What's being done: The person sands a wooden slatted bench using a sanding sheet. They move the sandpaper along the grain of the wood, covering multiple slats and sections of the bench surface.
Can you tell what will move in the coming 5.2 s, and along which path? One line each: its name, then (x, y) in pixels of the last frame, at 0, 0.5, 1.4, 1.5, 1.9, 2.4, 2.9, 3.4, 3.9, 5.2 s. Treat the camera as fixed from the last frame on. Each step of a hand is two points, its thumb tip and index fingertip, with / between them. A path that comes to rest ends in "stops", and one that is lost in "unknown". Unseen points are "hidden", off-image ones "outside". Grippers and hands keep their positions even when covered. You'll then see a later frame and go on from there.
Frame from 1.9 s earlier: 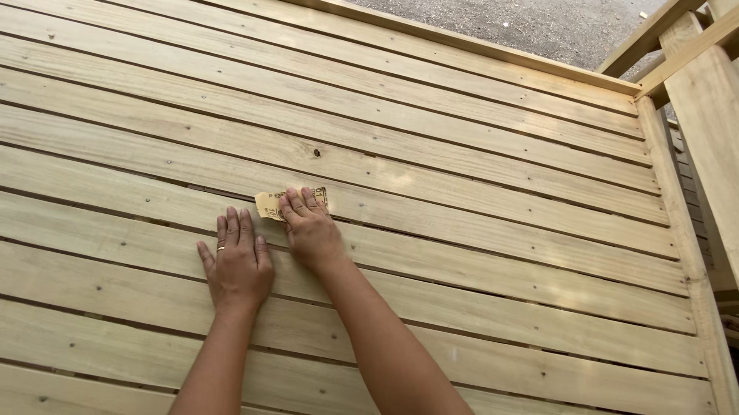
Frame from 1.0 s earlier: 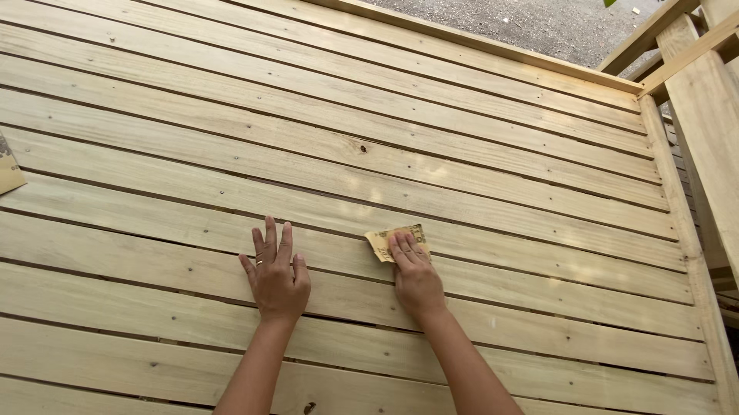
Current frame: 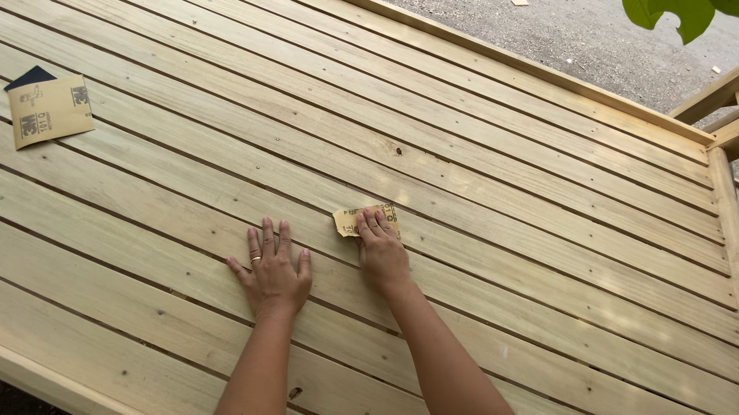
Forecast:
small torn tan sandpaper piece: (366, 221) (357, 217) (370, 231) (373, 213) (370, 213) (354, 209) (356, 204) (349, 211) stops
right hand: (361, 239)/(362, 217) (352, 234)/(353, 214) (368, 235)/(389, 215) (377, 217)/(394, 206) (378, 219)/(386, 209) (358, 217)/(366, 208) (362, 213)/(372, 217) (360, 216)/(371, 219) stops

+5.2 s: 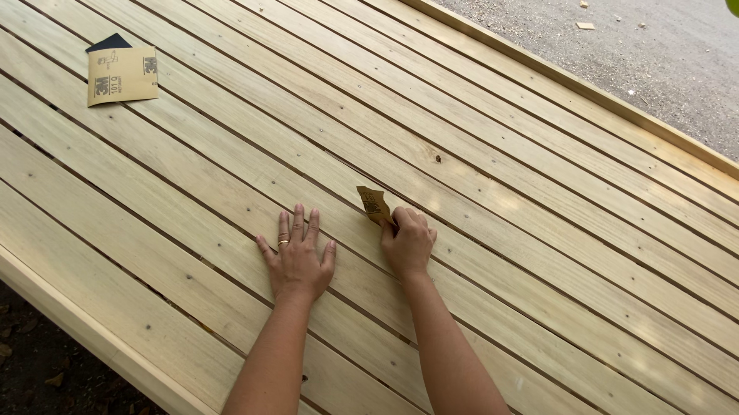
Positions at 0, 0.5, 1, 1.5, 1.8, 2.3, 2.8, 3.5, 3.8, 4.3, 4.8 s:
small torn tan sandpaper piece: (376, 207) (379, 203) (376, 198) (383, 201) (382, 200) (375, 198) (413, 217) (408, 214) (379, 203) (409, 220) (387, 207)
right hand: (383, 220)/(391, 225) (376, 219)/(392, 227) (377, 219)/(398, 224) (379, 218)/(396, 214) (378, 218)/(396, 215) (374, 217)/(396, 212) (409, 236)/(429, 234) (405, 235)/(424, 241) (382, 224)/(400, 227) (408, 240)/(425, 242) (391, 229)/(408, 228)

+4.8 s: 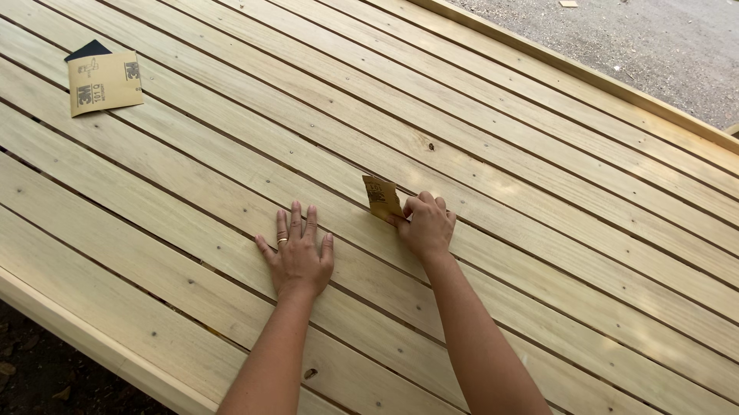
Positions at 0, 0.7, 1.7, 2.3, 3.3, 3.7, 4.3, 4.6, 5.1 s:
small torn tan sandpaper piece: (383, 199) (459, 259) (353, 218) (391, 244) (411, 220) (387, 216) (379, 205) (376, 203) (371, 212)
left hand: (328, 237)/(310, 207) (321, 235)/(303, 204) (326, 235)/(310, 207) (348, 256)/(328, 220) (304, 217)/(303, 192) (372, 200)/(369, 214) (360, 209)/(356, 194) (356, 213)/(351, 208) (350, 219)/(350, 210)
right hand: (389, 221)/(406, 218) (471, 269)/(491, 255) (341, 234)/(338, 214) (371, 256)/(372, 235) (408, 225)/(413, 219) (376, 227)/(373, 205) (370, 213)/(374, 210) (366, 215)/(369, 208) (361, 222)/(365, 212)

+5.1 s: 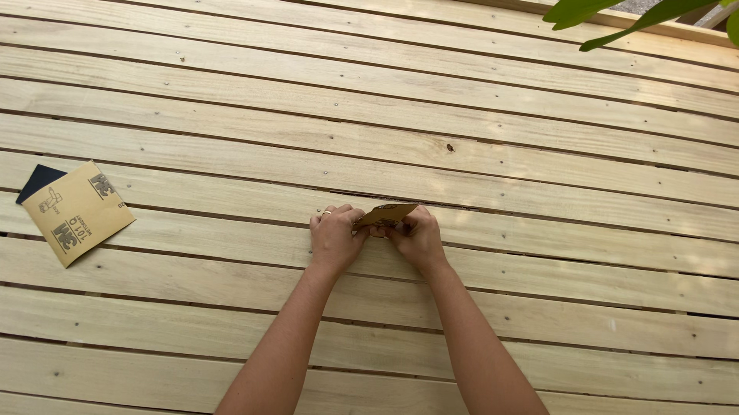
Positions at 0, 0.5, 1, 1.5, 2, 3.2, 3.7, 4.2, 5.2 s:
small torn tan sandpaper piece: (387, 216) (389, 218) (384, 215) (379, 212) (379, 215) (382, 211) (375, 216) (379, 217) (365, 206)
left hand: (368, 229)/(364, 220) (373, 235)/(365, 225) (371, 228)/(364, 227) (366, 226)/(359, 214) (347, 214)/(350, 204) (354, 217)/(353, 207) (351, 215)/(351, 205) (347, 215)/(349, 206) (343, 214)/(343, 202)

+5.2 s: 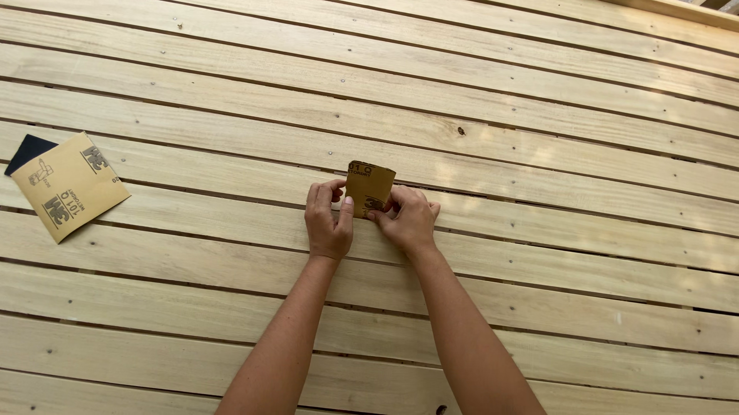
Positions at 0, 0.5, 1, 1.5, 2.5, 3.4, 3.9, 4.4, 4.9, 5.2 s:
small torn tan sandpaper piece: (368, 190) (376, 191) (375, 192) (369, 190) (377, 194) (374, 193) (362, 188) (373, 191) (377, 191) (396, 177)
left hand: (346, 198)/(346, 186) (345, 198)/(345, 186) (330, 215)/(320, 185) (337, 212)/(325, 181) stops
right hand: (375, 217)/(385, 207) (371, 219)/(389, 208) (368, 218)/(381, 205) (376, 218)/(386, 211) (373, 216)/(381, 208) (368, 217)/(378, 210) (366, 217)/(380, 210) (369, 216)/(381, 210) (368, 217)/(381, 211) (397, 196)/(406, 189)

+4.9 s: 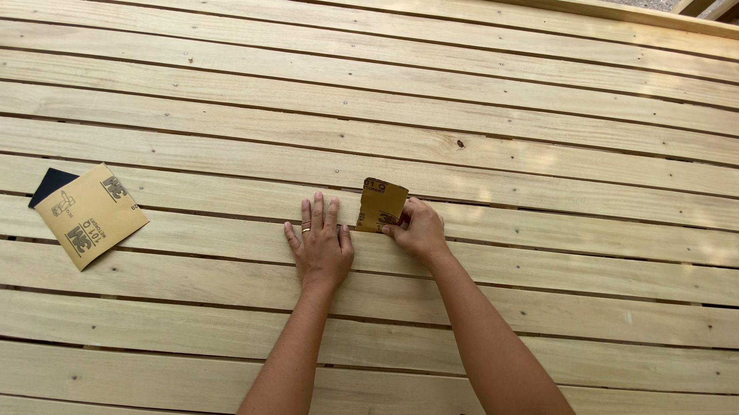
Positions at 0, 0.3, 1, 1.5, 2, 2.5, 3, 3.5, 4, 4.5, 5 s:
small torn tan sandpaper piece: (381, 205) (399, 190) (461, 185) (414, 237) (410, 221) (387, 237) (342, 230) (354, 226) (342, 227) (342, 227) (437, 237)
left hand: (343, 228)/(333, 199) (344, 226)/(334, 196) (416, 263)/(416, 231) (360, 252)/(353, 223) (300, 274)/(277, 246) (295, 268)/(270, 241) (299, 262)/(272, 237) (307, 260)/(280, 234) (310, 262)/(283, 238) (298, 264)/(270, 240) (380, 248)/(362, 216)
right hand: (373, 230)/(386, 224) (401, 208)/(409, 202) (457, 211)/(466, 203) (439, 232)/(444, 219) (407, 239)/(410, 219) (379, 251)/(367, 230) (337, 245)/(329, 226) (344, 245)/(341, 222) (334, 245)/(328, 223) (333, 242)/(327, 220) (447, 254)/(436, 239)

